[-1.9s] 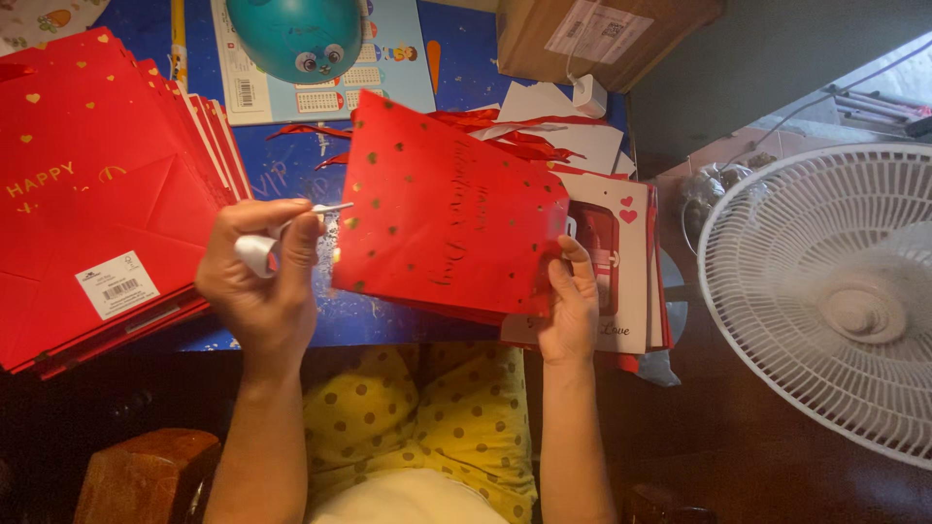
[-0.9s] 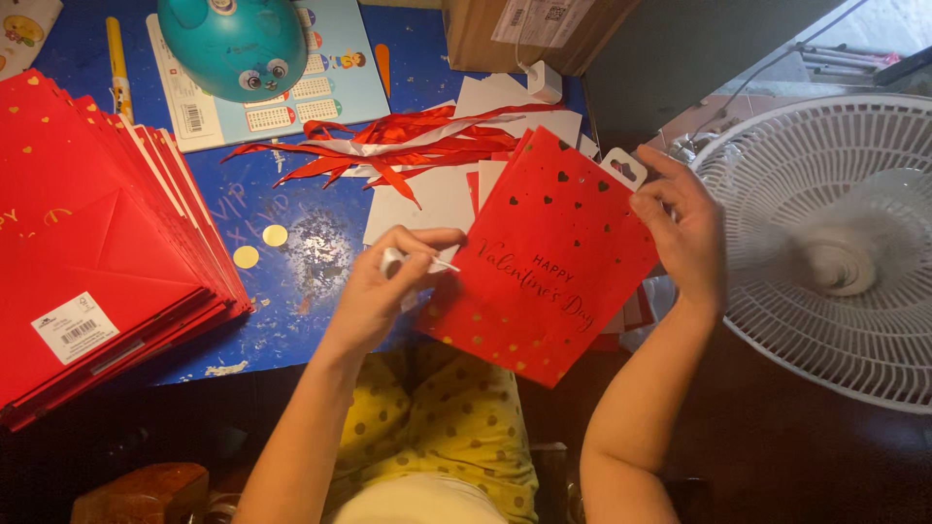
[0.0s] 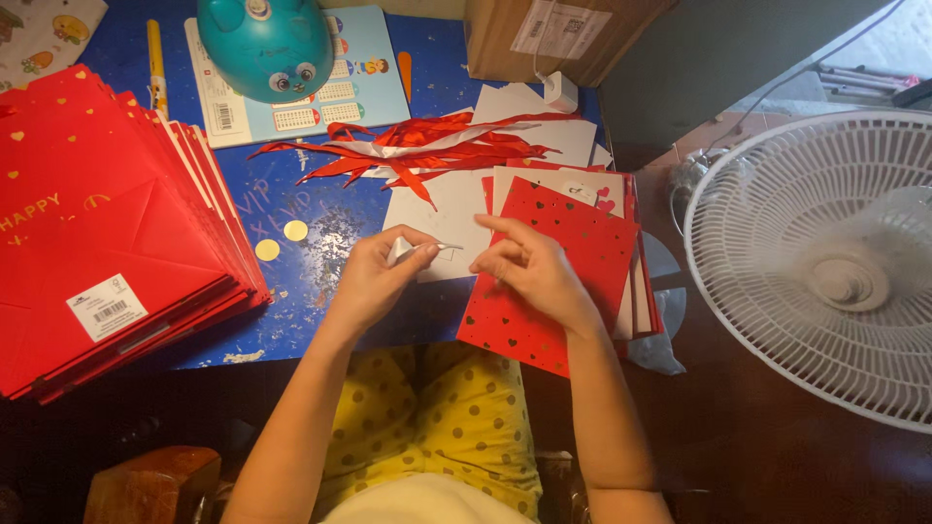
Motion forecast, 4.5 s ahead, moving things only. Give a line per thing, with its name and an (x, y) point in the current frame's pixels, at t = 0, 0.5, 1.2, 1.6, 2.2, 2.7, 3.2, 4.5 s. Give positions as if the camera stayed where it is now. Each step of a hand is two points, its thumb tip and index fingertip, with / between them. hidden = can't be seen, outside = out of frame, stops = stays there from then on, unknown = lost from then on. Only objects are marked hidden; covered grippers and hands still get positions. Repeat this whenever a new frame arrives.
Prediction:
white ribbon: (405, 249) (449, 190) (379, 170) stops
red Valentine's gift bag with hearts: (80, 230) (80, 230) (80, 230) (76, 202) (85, 212) (358, 255) (389, 274) (390, 272)
red satin ribbon: hidden outside outside outside (11, 99) (428, 196) (460, 252) (455, 247)
left hand: (431, 249)/(433, 252) (392, 222)/(390, 231) (297, 243)/(279, 211) (250, 249)/(138, 201) (195, 255)/(182, 235) (343, 399)/(350, 375) (438, 262)/(433, 255) (444, 241)/(449, 221)
right hand: (483, 257)/(474, 225) (533, 171)/(515, 179) (407, 205)/(374, 183) (240, 237)/(219, 209) (279, 210)/(250, 201) (465, 245)/(480, 199) (514, 270)/(507, 252) (464, 237)/(468, 207)

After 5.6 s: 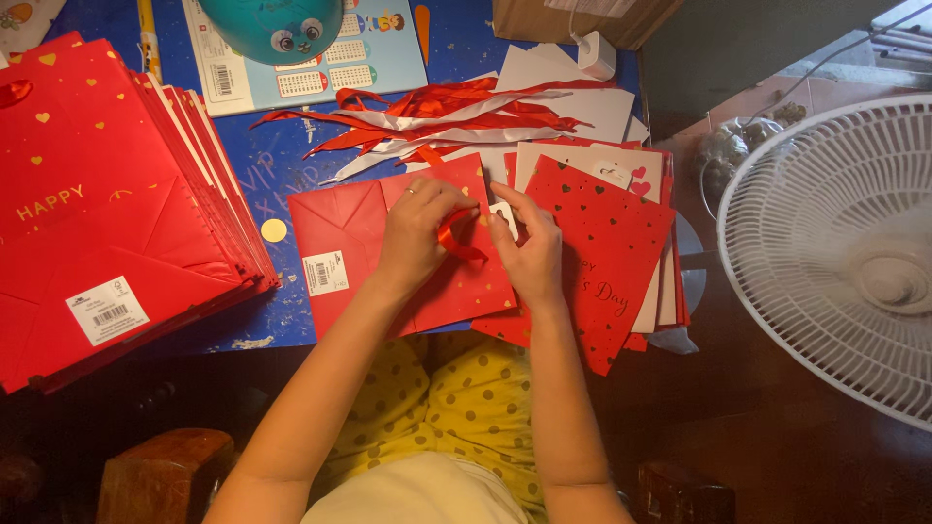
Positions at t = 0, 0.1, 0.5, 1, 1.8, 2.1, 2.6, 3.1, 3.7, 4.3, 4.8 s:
red Valentine's gift bag with hearts: (403, 250) (404, 250) (408, 260) (409, 261) (409, 262) (409, 262) (396, 262) (410, 209) (401, 209) stops
red satin ribbon: (449, 240) (443, 243) (439, 252) (443, 243) (438, 239) (440, 231) (454, 228) (469, 224) (447, 213) (458, 225) (457, 224)
left hand: (463, 221)/(470, 202) (470, 233)/(465, 205) (472, 220)/(467, 215) (468, 218)/(468, 215) (459, 207)/(450, 213) (445, 192)/(440, 197) (467, 280)/(478, 243) (486, 226)/(477, 216) (467, 210)/(463, 214) (482, 227)/(466, 196) (477, 218)/(463, 215)
right hand: (494, 220)/(496, 190) (508, 210)/(502, 189) (489, 236)/(492, 200) (490, 232)/(494, 214) (486, 223)/(489, 218) (483, 234)/(491, 217) (488, 222)/(490, 202) (511, 207)/(532, 172) (489, 223)/(486, 207) (490, 223)/(490, 199) (519, 213)/(534, 178)

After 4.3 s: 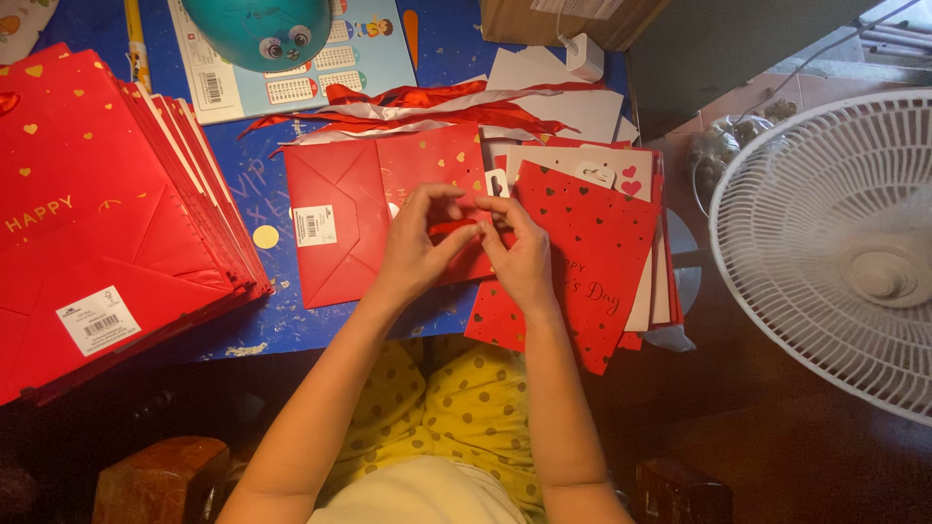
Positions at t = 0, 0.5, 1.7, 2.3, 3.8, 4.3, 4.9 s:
red satin ribbon: (449, 227) (447, 226) (429, 207) (421, 202) (425, 200) (427, 218) (452, 132)
left hand: (472, 228)/(456, 198) (467, 220)/(453, 217) (463, 218)/(446, 191) (451, 203)/(442, 206) (458, 218)/(444, 218) (457, 224)/(453, 226) (393, 126)/(383, 97)
right hand: (480, 224)/(480, 201) (509, 214)/(523, 179) (473, 241)/(479, 234) (475, 241)/(479, 226) (485, 235)/(488, 229) (515, 211)/(512, 207) (541, 161)/(539, 156)

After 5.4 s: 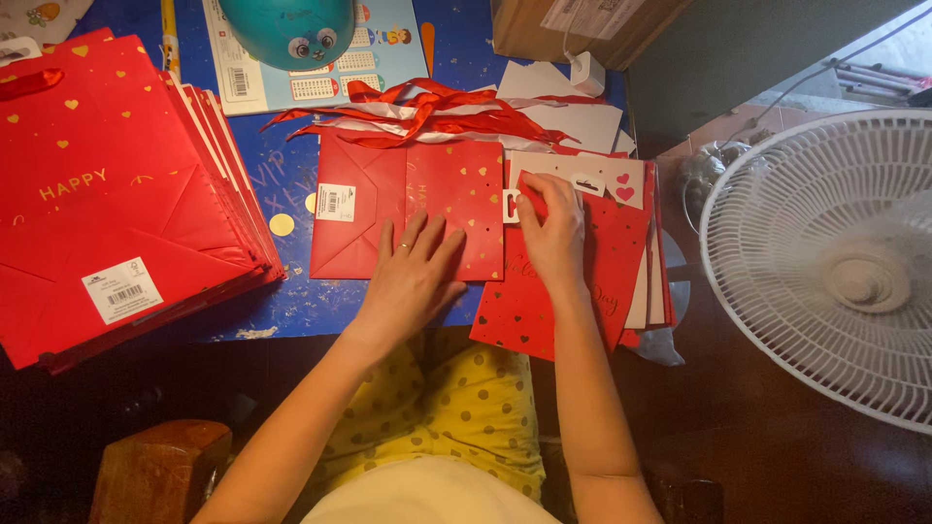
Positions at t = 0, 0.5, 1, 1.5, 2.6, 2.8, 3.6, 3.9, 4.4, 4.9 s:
red Valentine's gift bag with hearts: (565, 274) (584, 262) stops
red Valentine's gift bag with hearts: (408, 208) (390, 209) (425, 239) (407, 241) stops
red satin ribbon: hidden hidden (504, 219) (485, 220) (464, 241) (466, 247) (458, 243) (466, 236) (456, 240) (454, 246)
left hand: (462, 287)/(459, 226) (428, 252)/(439, 241) (472, 187)/(483, 161) (494, 224)/(471, 217) (477, 219)/(465, 225) (477, 223)/(471, 233) (479, 225)/(477, 222) (474, 226)/(476, 216) (479, 221)/(471, 212) (473, 218)/(470, 217)
right hand: (522, 200)/(530, 178) (530, 203)/(536, 170) (512, 237)/(512, 225) (520, 215)/(522, 186) (496, 227)/(499, 225) (497, 226)/(500, 226) (497, 228)/(499, 227) (498, 228)/(500, 226) (501, 225)/(499, 205) (504, 222)/(505, 198)

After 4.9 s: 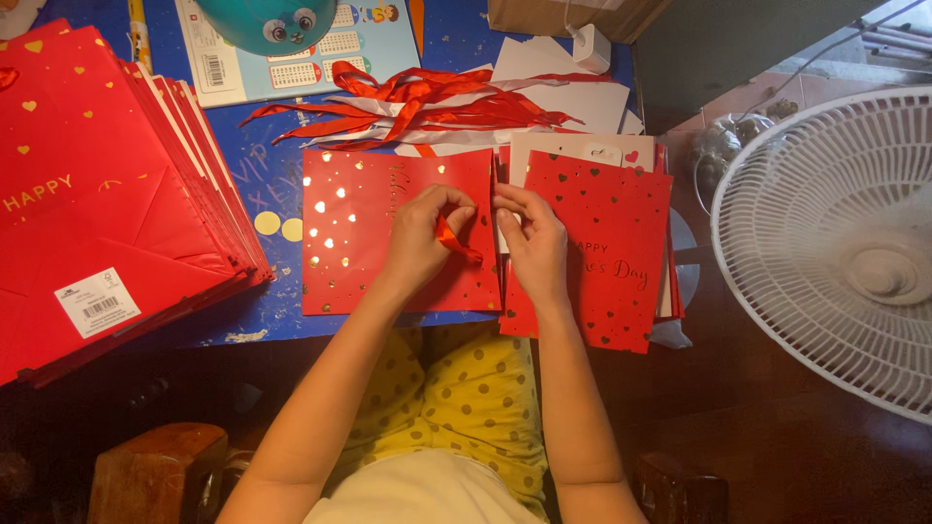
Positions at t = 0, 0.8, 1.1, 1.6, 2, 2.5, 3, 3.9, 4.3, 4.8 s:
red Valentine's gift bag with hearts: (400, 233) (401, 234) (401, 233) (399, 233) (402, 233) (406, 232) (398, 207) (390, 211) stops
red satin ribbon: (449, 239) (447, 241) (447, 240) (443, 241) (441, 238) (473, 269) (452, 226) (463, 230) stops
left hand: (468, 208)/(465, 207) (475, 218)/(472, 205) (474, 218)/(471, 205) (468, 213)/(464, 214) (461, 202)/(455, 203) (467, 294)/(485, 236) (477, 222)/(464, 220) (473, 226)/(476, 202) (464, 217)/(457, 197) (472, 227)/(464, 198)
right hand: (501, 211)/(502, 186) (492, 214)/(493, 205) (496, 219)/(496, 214) (494, 218)/(494, 212) (495, 220)/(495, 215) (504, 212)/(506, 204) (515, 208)/(523, 185) (482, 234)/(500, 235) stops

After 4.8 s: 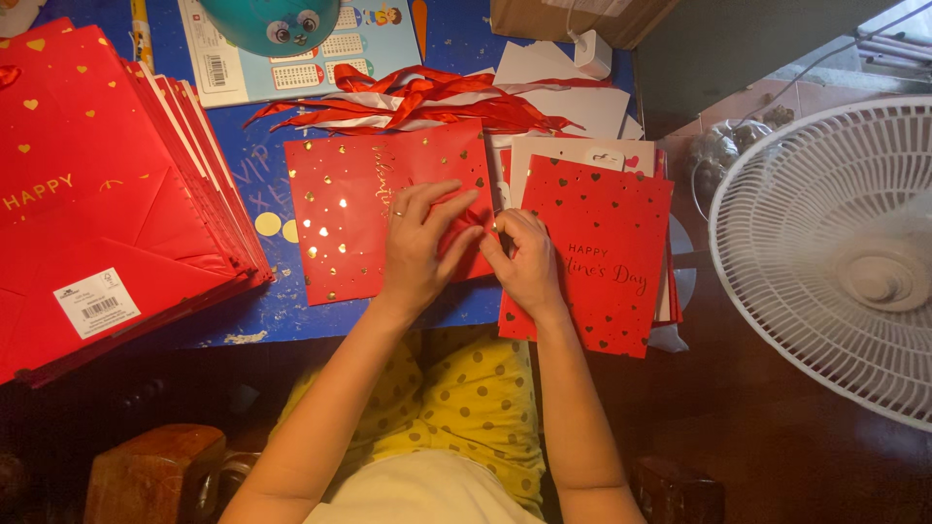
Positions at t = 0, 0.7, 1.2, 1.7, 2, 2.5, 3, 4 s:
left hand: (472, 230)/(465, 201) (472, 220)/(468, 212) (463, 220)/(460, 218) (467, 226)/(470, 215) (468, 232)/(473, 222) (468, 226)/(467, 212) (466, 229)/(469, 214) (463, 224)/(459, 220)
right hand: (483, 237)/(500, 236) (498, 222)/(497, 220) (492, 224)/(489, 207) (491, 225)/(493, 205) (490, 224)/(495, 211) (490, 222)/(493, 196) (488, 226)/(490, 221) (489, 228)/(493, 223)

